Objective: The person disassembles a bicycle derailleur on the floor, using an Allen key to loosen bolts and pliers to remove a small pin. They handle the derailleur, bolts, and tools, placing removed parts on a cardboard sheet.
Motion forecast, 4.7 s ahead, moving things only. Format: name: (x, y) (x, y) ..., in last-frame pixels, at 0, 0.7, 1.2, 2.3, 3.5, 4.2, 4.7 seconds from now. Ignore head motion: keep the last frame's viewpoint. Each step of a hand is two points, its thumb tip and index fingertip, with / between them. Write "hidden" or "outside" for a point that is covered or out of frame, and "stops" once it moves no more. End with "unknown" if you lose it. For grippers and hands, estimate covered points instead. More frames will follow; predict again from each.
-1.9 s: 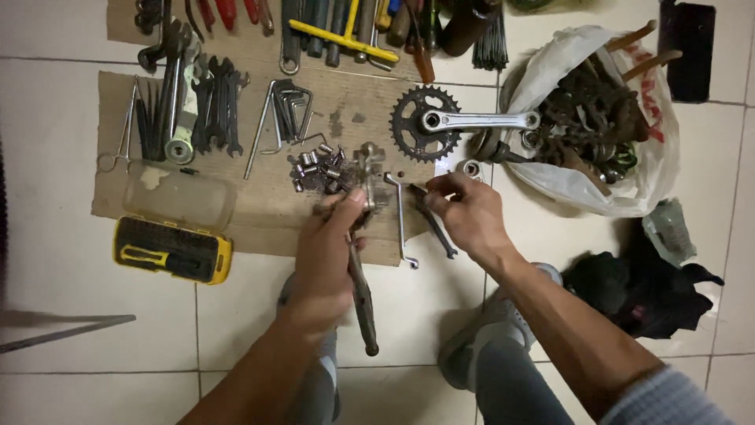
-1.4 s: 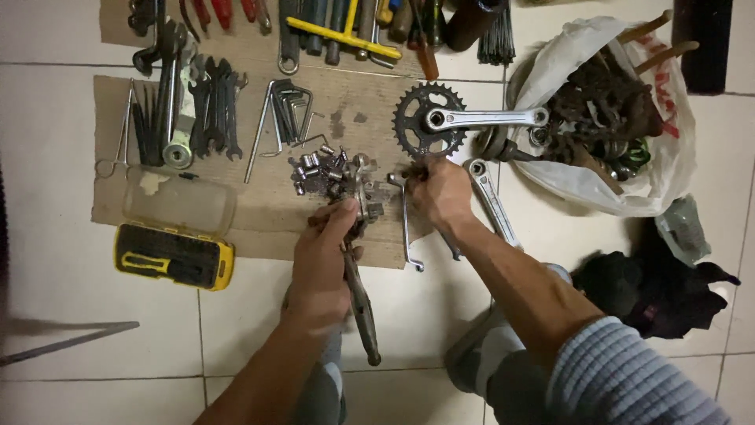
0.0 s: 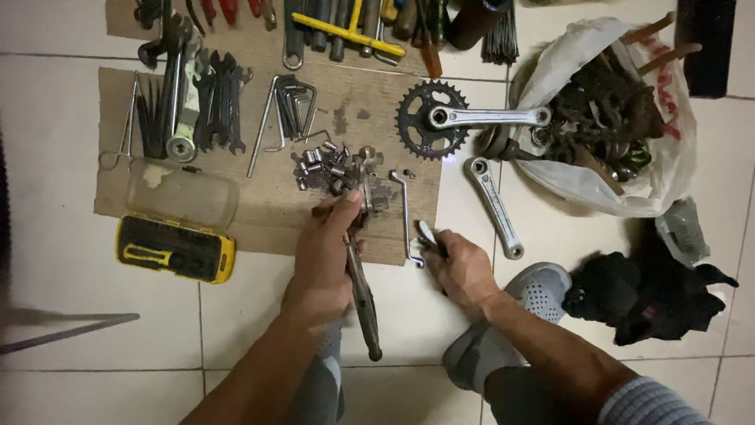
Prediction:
metal brake caliper: (365, 181) (364, 182) (354, 176) (348, 184) (361, 178) stops
silver offset ring wrench: (406, 220) (399, 254) (400, 268) stops
blue and white toothbrush: (428, 235) (436, 253) (425, 245) (427, 275) stops
crank with black chainring: (462, 118) (462, 118) (462, 118) (466, 116) (654, 96) (626, 97) (622, 104)
left hand: (357, 190)/(355, 201) (360, 191)/(356, 206) (347, 186)/(348, 202) (343, 197)/(340, 208) (334, 269)/(347, 197) (357, 267)/(353, 198) (352, 257)/(354, 197)
right hand: (426, 257)/(435, 244) (399, 302)/(408, 294) (419, 271)/(433, 260) (466, 158)/(465, 135) (654, 112)/(667, 106) (614, 123)/(633, 117) (493, 214)/(499, 211)

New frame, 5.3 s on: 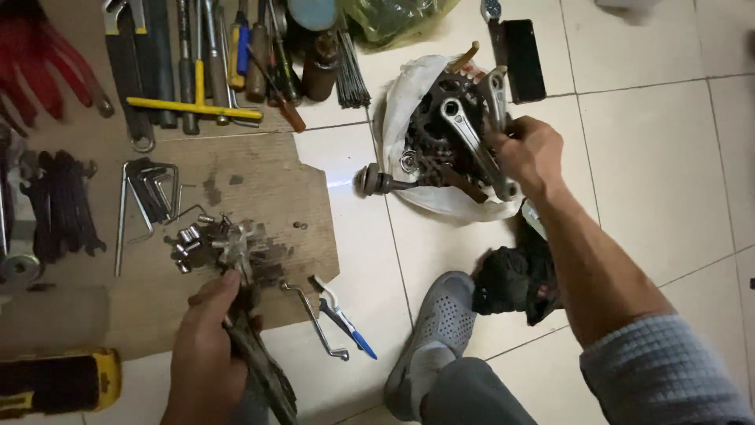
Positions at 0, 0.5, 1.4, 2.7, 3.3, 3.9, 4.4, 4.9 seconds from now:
single silver crank arm: (498, 116) (479, 121) (487, 145) stops
dark bottom bracket axle: (381, 182) (381, 182) (426, 153) (421, 156) hidden hidden hidden hidden
small metal nut: hidden hidden hidden hidden hidden (219, 289) (245, 275) (297, 231)
left hand: (224, 350)/(232, 276) (232, 347)/(234, 276) (234, 350)/(233, 275) (249, 318)/(245, 272) (257, 320)/(251, 271) (230, 266)/(235, 263) (229, 266)/(233, 266) (220, 269)/(223, 271)
right hand: (486, 132)/(492, 127) (458, 151)/(469, 142) (428, 178)/(435, 186) (440, 193)/(411, 176) (323, 252)/(321, 244) (250, 278)/(243, 266) (268, 265)/(260, 253) (318, 240)/(320, 229)

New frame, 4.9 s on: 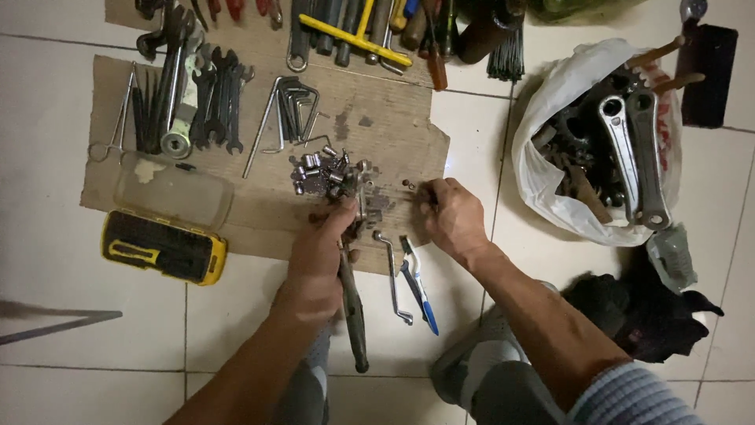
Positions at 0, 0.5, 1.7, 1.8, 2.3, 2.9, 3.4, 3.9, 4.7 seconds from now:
metal brake caliper: (362, 195) (362, 194) (393, 203) (394, 203) (382, 195) (388, 204) (394, 191) (438, 234) (420, 255)
steel locking pliers: (352, 301) (351, 300) (370, 313) (372, 314) (372, 311) (378, 327) (373, 302) (379, 250) (364, 255)
dark open-end wrench: hidden hidden hidden hidden hidden hidden (471, 236) (485, 254) (464, 249)
left hand: (355, 201)/(343, 204) (353, 204)/(345, 208) (386, 207)/(392, 213) (390, 201)/(394, 208) (370, 184)/(381, 207) (378, 200)/(398, 226) (378, 206)/(390, 219) (400, 257)/(398, 221) (378, 268)/(386, 234)
right hand: (427, 204)/(432, 194) (443, 196)/(444, 177) (369, 244)/(374, 235) (366, 245)/(372, 237) (391, 246)/(401, 211) (407, 245)/(404, 238) (422, 239)/(430, 200) (500, 196)/(425, 211) (464, 221)/(430, 208)

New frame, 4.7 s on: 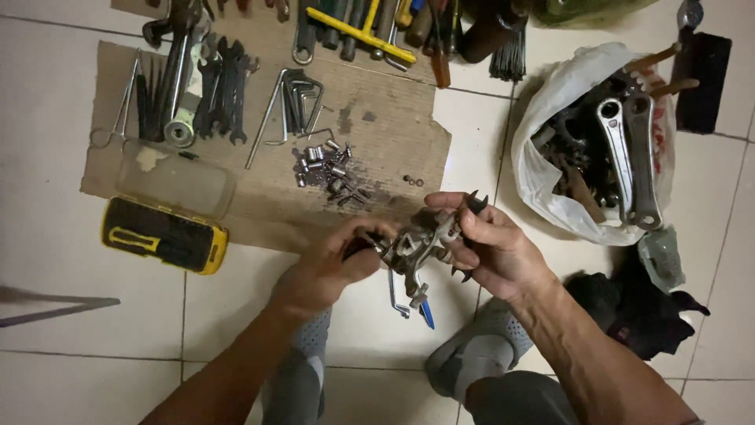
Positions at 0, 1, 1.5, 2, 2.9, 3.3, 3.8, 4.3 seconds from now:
metal brake caliper: (422, 246) (418, 231) (365, 246) (327, 256) (289, 252) (302, 259) (300, 264) (318, 261)
steel locking pliers: (368, 244) (338, 243) hidden hidden hidden hidden hidden hidden
dark open-end wrench: (470, 236) (466, 274) (445, 293) (411, 273) (405, 210) (398, 206) stops
black rag: (596, 302) (596, 302) (596, 302) (596, 302) (596, 302) (596, 302) (596, 302) (612, 307)
left hand: (382, 257)/(389, 224) (410, 295)/(393, 249) (418, 260)/(403, 270) (344, 266)/(351, 254) (302, 265)/(305, 242) (314, 274)/(318, 252) (315, 264)/(310, 249) (312, 306)/(317, 269)
right hand: (466, 214)/(431, 201) (462, 246)/(428, 236) (411, 281)/(411, 278) (366, 263)/(363, 243) (411, 224)/(403, 198) (401, 214)/(400, 194) (424, 274)/(428, 254) (573, 322)/(613, 308)

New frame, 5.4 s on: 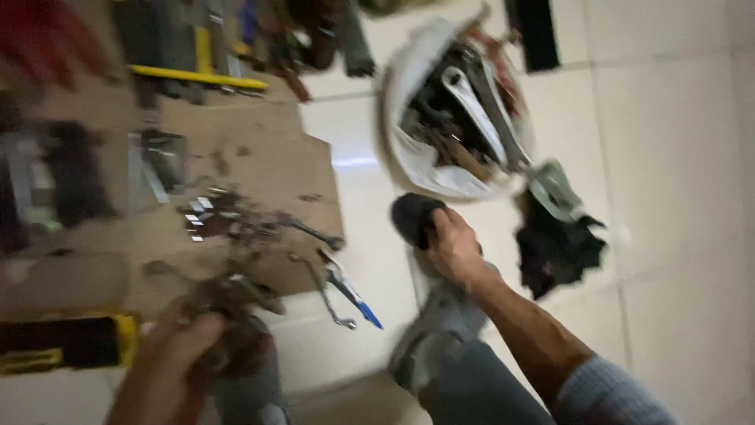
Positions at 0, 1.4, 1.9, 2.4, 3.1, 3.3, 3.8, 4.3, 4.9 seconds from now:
metal brake caliper: (230, 313) hidden hidden (225, 281) (179, 339) (182, 344) (180, 372) (179, 382) (186, 373)
black rag: (420, 221) hidden hidden (389, 208) stops
red-handled pliers: (111, 37) (111, 37) (110, 17) outside (363, 229) (365, 273) (356, 317) (354, 316) (362, 316)
right hand: (431, 231)/(437, 228) (3, 58)/(52, 42) (41, 45)/(32, 25) (134, 38)/outside (330, 370)/(289, 306) (348, 369)/(350, 358) (350, 394)/(338, 385) (345, 397)/(330, 391) (343, 386)/(345, 367)

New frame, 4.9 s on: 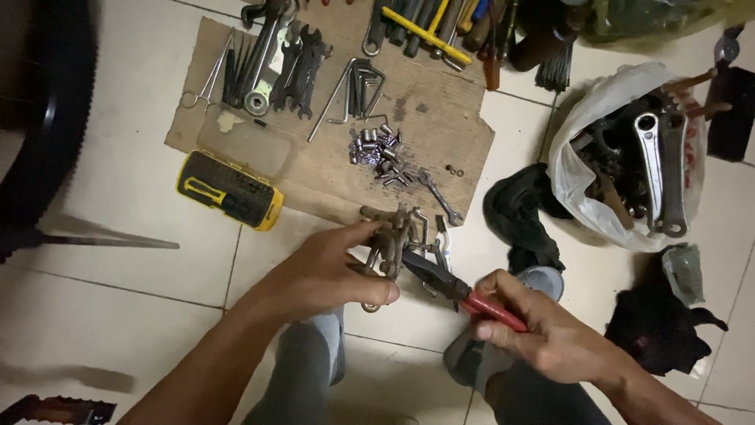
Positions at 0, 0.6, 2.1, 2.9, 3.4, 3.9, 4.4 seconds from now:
metal brake caliper: (389, 248) (382, 250) (402, 266) (388, 265) (385, 266) (382, 272) (389, 260)
red-handled pliers: (464, 294) (452, 296) (474, 324) (458, 319) (454, 324) (457, 327) (476, 312)
left hand: (395, 294)/(401, 243) (386, 313)/(397, 251) (409, 328)/(411, 258) (391, 304)/(361, 310) (414, 308)/(384, 307) (403, 311)/(354, 316) (402, 297)/(364, 302)
right hand: (475, 331)/(476, 318) (472, 321)/(460, 321) (504, 359)/(471, 305) (492, 353)/(455, 307) (489, 348)/(453, 329) (500, 349)/(456, 323) (495, 340)/(488, 347)

